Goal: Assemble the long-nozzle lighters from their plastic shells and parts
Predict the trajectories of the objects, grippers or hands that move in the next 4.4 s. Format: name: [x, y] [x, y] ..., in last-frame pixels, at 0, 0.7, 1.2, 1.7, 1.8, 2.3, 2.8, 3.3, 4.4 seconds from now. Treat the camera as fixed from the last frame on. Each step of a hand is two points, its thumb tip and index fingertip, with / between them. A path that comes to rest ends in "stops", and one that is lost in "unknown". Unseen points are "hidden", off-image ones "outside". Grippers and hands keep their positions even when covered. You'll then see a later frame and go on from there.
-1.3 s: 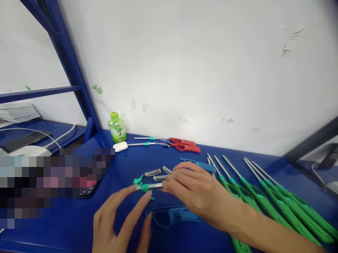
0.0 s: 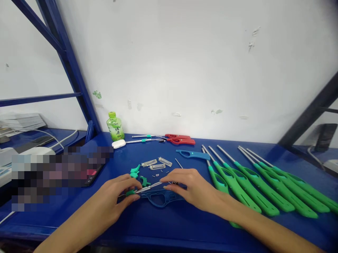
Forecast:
green plastic trigger: [144, 181] [144, 181] [144, 181] [144, 181] [144, 181] [144, 181] [144, 181] [145, 181] [163, 193]
left hand: [140, 190]/[141, 190] [142, 192]/[144, 195] [139, 191]/[142, 199] [138, 191]/[140, 200] [138, 191]/[139, 200] [139, 192]/[139, 201] [140, 193]/[141, 200] [139, 182]/[142, 184] [158, 187]/[158, 195]
right hand: [164, 189]/[158, 183] [163, 199]/[157, 194] [163, 202]/[156, 195] [164, 201]/[156, 194] [163, 200]/[156, 194] [165, 200]/[155, 189] [171, 199]/[163, 190] [172, 191]/[166, 188] [174, 190]/[165, 181]

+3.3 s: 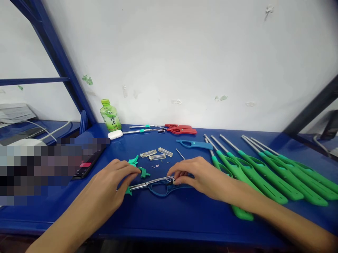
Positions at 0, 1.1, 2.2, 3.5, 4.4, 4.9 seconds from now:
blue lighter shell half, hollow inner side: [168, 187] [174, 186] [175, 185] [176, 185] stops
metal nozzle tube with green collar and wires: [129, 190] [134, 187] stops
green plastic trigger: [144, 172] [163, 185] [165, 184] stops
left hand: [137, 173]/[141, 175] [157, 179]/[158, 186] [155, 177]/[158, 185] [157, 177]/[162, 181] stops
right hand: [173, 182]/[166, 179] [175, 181]/[165, 172] [175, 180]/[166, 175] [175, 181]/[166, 176] [174, 179]/[170, 176] [175, 175]/[172, 174]

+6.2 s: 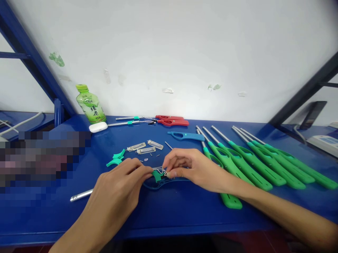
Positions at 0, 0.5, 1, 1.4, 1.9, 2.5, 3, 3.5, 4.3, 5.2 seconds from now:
left hand: [146, 170]/[151, 173] [147, 170]/[151, 174] [141, 171]/[153, 172] [139, 172]/[154, 171] [138, 171]/[155, 171] [149, 175]/[157, 175] [155, 179]/[156, 179] [154, 179]/[157, 180] [131, 177]/[136, 176] [136, 172]/[140, 178]
right hand: [164, 175]/[165, 171] [165, 175]/[164, 172] [165, 175]/[164, 172] [165, 177]/[162, 174] [167, 176]/[163, 175] [169, 178]/[166, 178] [169, 181]/[165, 182] [174, 177]/[175, 180] [168, 195]/[162, 170] [169, 188]/[163, 172]

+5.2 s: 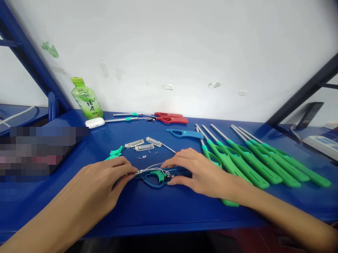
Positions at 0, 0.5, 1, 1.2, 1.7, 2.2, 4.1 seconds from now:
metal nozzle tube with green collar and wires: [121, 178] [121, 179] [122, 177] [119, 182] [121, 181] [121, 182] [112, 178]
left hand: [133, 169]/[138, 175] [131, 173]/[136, 182] [143, 169]/[140, 176] [145, 169]/[149, 170] [133, 175]/[137, 178] [133, 174]/[138, 185] [127, 161]/[135, 168]
right hand: [167, 185]/[161, 169] [167, 186]/[161, 168] [167, 186]/[159, 164] [167, 188]/[157, 167] [167, 187]/[158, 173] [167, 187]/[157, 173] [155, 148]/[151, 147]

